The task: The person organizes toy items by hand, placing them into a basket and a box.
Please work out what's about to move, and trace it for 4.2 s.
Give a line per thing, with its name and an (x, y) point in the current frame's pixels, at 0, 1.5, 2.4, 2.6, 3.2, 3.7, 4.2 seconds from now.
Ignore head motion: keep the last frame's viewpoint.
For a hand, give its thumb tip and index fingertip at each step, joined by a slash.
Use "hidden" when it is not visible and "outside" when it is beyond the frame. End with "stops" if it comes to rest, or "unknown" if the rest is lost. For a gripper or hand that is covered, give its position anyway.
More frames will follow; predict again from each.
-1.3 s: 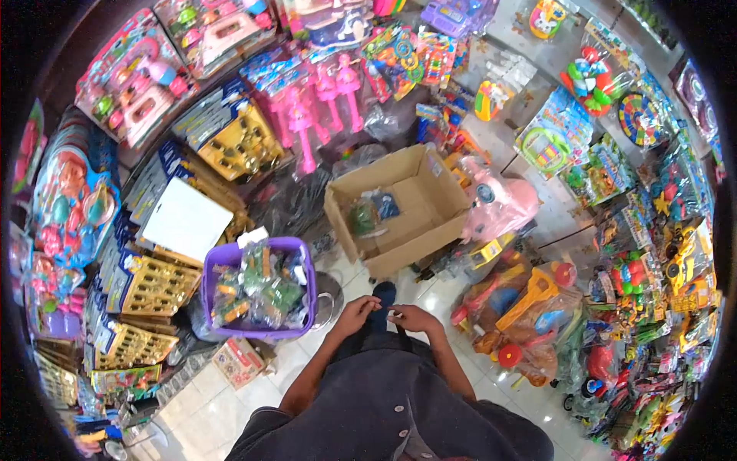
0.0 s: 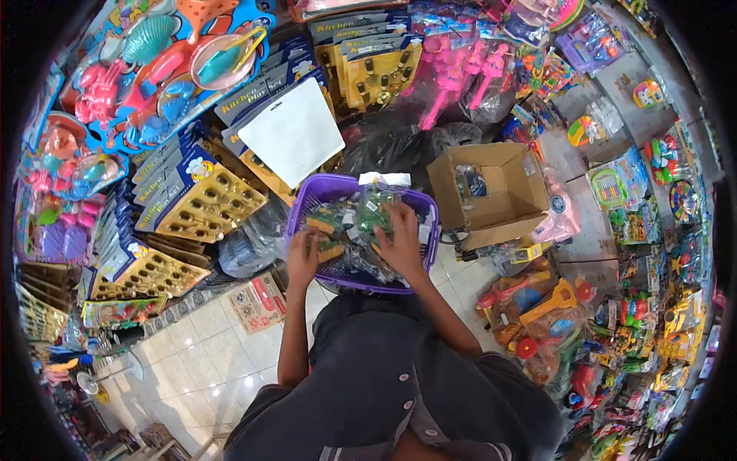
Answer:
bagged green and orange toy vehicle: (375, 212) (431, 267) (515, 301) (523, 301) (529, 283) (526, 223) (494, 193)
bagged dark gray toy vehicle: (326, 245) (369, 230) (507, 284) (522, 288) (530, 267) (513, 203) (498, 185)
left hand: (315, 237)/(315, 231) (358, 225)/(353, 219) (499, 274)/(495, 276) (515, 283)/(509, 283) (526, 261)/(519, 262) (505, 196)/(501, 199) (487, 181)/(489, 188)
right hand: (378, 230)/(389, 204) (443, 279)/(459, 260) (539, 320)/(539, 303) (548, 322)/(546, 306) (559, 297)/(554, 284) (550, 227)/(548, 217) (507, 191)/(513, 187)

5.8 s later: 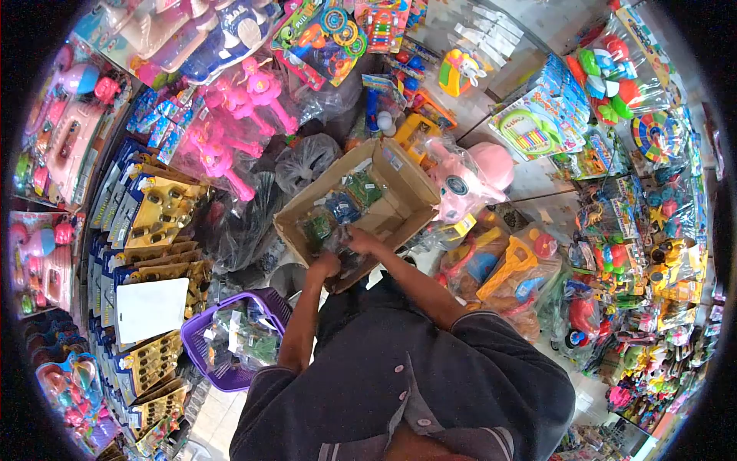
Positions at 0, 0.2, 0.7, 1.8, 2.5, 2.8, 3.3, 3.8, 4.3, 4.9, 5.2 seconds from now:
bagged green and orange toy vehicle: hidden hidden hidden hidden (260, 345) (260, 345) (260, 345) (257, 344) (242, 342) (245, 330) (243, 337)
bagged dark gray toy vehicle: hidden hidden hidden hidden hidden hidden hidden (221, 362) (209, 384) (221, 365) (214, 369)
left hand: (334, 263)/(330, 259) (338, 263)/(334, 267) (350, 273)/(347, 270) (410, 324)/(410, 320) (350, 363)/(346, 360) (325, 369)/(320, 363) (290, 398)/(299, 390) (226, 361)/(231, 356) (205, 378)/(201, 372) (224, 368)/(200, 351) (216, 372)/(199, 356)
right hand: (340, 244)/(348, 223) (339, 262)/(337, 249) (353, 257)/(351, 247) (413, 324)/(415, 315) (370, 397)/(371, 395) (369, 380)/(370, 378) (341, 344)/(339, 338) (260, 366)/(259, 361) (241, 365)/(235, 355) (256, 371)/(225, 351) (247, 375)/(229, 355)

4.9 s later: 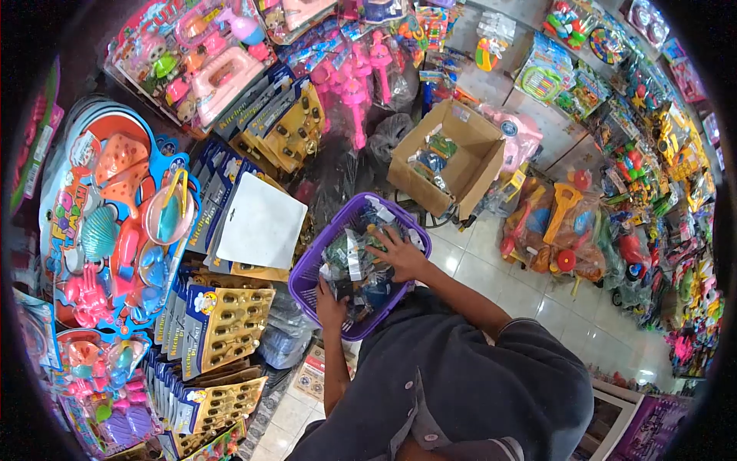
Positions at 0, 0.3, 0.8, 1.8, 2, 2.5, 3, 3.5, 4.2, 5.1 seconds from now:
bagged green and orange toy vehicle: (378, 242) (380, 242) (383, 241) (410, 261) (434, 277) (459, 280) (509, 253) (531, 248) (509, 176) (488, 138)
bagged dark gray toy vehicle: (344, 294) (342, 289) (350, 292) (372, 278) (403, 280) (433, 276) (490, 252) (514, 243) (489, 175) (445, 181)
left hand: (348, 299)/(319, 278) (346, 290)/(322, 277) (351, 296)/(327, 284) (363, 283)/(345, 271) (393, 286)/(378, 265) (437, 279)/(426, 261) (504, 253)/(491, 237) (528, 241)/(514, 229) (501, 165)/(487, 157) (454, 170)/(432, 165)
right hand: (398, 277)/(368, 247) (392, 274)/(378, 241) (389, 257)/(390, 239) (424, 262)/(412, 262) (447, 276)/(435, 272) (476, 281)/(462, 277) (532, 249)/(515, 248) (550, 241)/(535, 239) (528, 170)/(514, 174) (489, 135)/(493, 134)

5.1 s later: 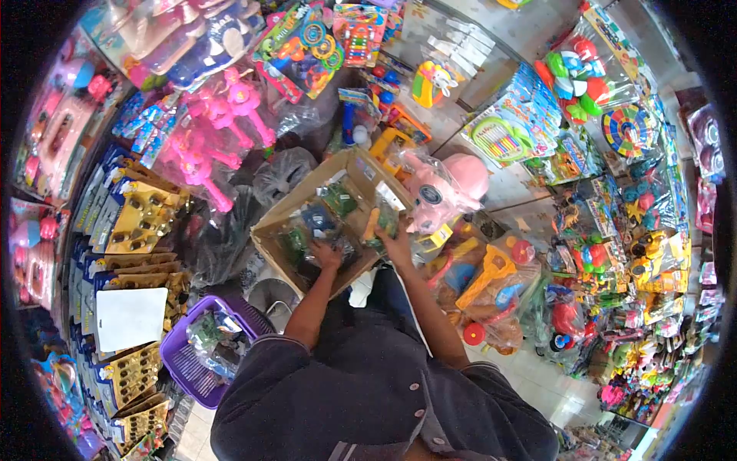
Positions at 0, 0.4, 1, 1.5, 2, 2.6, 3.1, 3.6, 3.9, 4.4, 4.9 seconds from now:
bagged green and orange toy vehicle: (381, 225) (359, 214) (358, 230) stops
bagged blue and orange toy vehicle: hidden hidden hidden hidden hidden hidden hidden (216, 393) (216, 393) (214, 381) (226, 370)
left hand: (340, 242)/(313, 233) (337, 261)/(339, 233) (323, 268)/(321, 251) (325, 259)/(319, 250) (328, 262)/(323, 253) (328, 269)/(331, 260) (331, 381)/(328, 373) (309, 405)/(311, 396) (235, 419)/(242, 406) (213, 390)/(206, 369) (232, 385)/(215, 365)
right hand: (378, 228)/(391, 218) (355, 228)/(373, 203) (351, 245)/(355, 221) (362, 258)/(377, 240) (364, 254)/(368, 226) (401, 270)/(400, 257) (361, 382)/(357, 373) (336, 402)/(332, 392) (298, 395)/(294, 385) (218, 386)/(202, 372) (230, 385)/(212, 368)

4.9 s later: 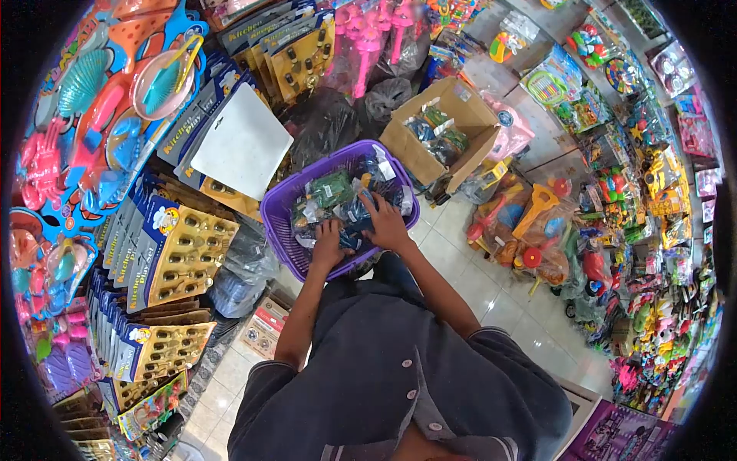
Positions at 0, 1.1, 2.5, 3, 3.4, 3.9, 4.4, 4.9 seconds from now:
bagged blue toy vehicle: (368, 213) (382, 211) (500, 225) (494, 191) (499, 142) (457, 124) (434, 116) (435, 116)
bagged blue and orange toy vehicle: (343, 236) (339, 236) (502, 191) (493, 160) (484, 118) (448, 108) (434, 118) (425, 116)
left hand: (350, 253)/(338, 222) (340, 244)/(321, 227) (499, 205)/(486, 185) (494, 172)/(479, 158) (487, 128)/(471, 120) (442, 125)/(438, 103) (432, 137)/(422, 113) (427, 132)/(405, 114)
right hand: (366, 233)/(363, 193) (378, 231)/(406, 205) (529, 223)/(514, 217) (519, 188)/(503, 186) (511, 140)/(502, 138) (460, 119)/(458, 122) (442, 125)/(439, 124) (453, 132)/(450, 132)

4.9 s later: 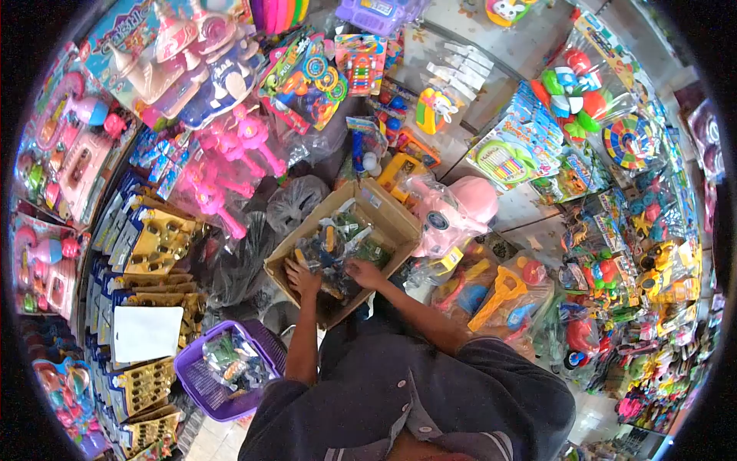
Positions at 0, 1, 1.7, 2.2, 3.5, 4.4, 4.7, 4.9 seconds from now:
bagged blue and orange toy vehicle: (307, 258) (319, 273) hidden hidden hidden hidden hidden hidden
left hand: (317, 271)/(286, 257) (391, 316)/(392, 314) (368, 382)/(365, 377) (349, 392)/(346, 386) (295, 449)/(302, 444) (235, 436)/(233, 428) (235, 425)/(234, 418) (232, 414)/(234, 407)
right hand: (346, 270)/(348, 264) (396, 328)/(397, 338) (373, 404)/(375, 399) (369, 403)/(370, 399) (315, 441)/(320, 434) (274, 454)/(273, 447) (262, 444)/(262, 437) (253, 437)/(252, 431)

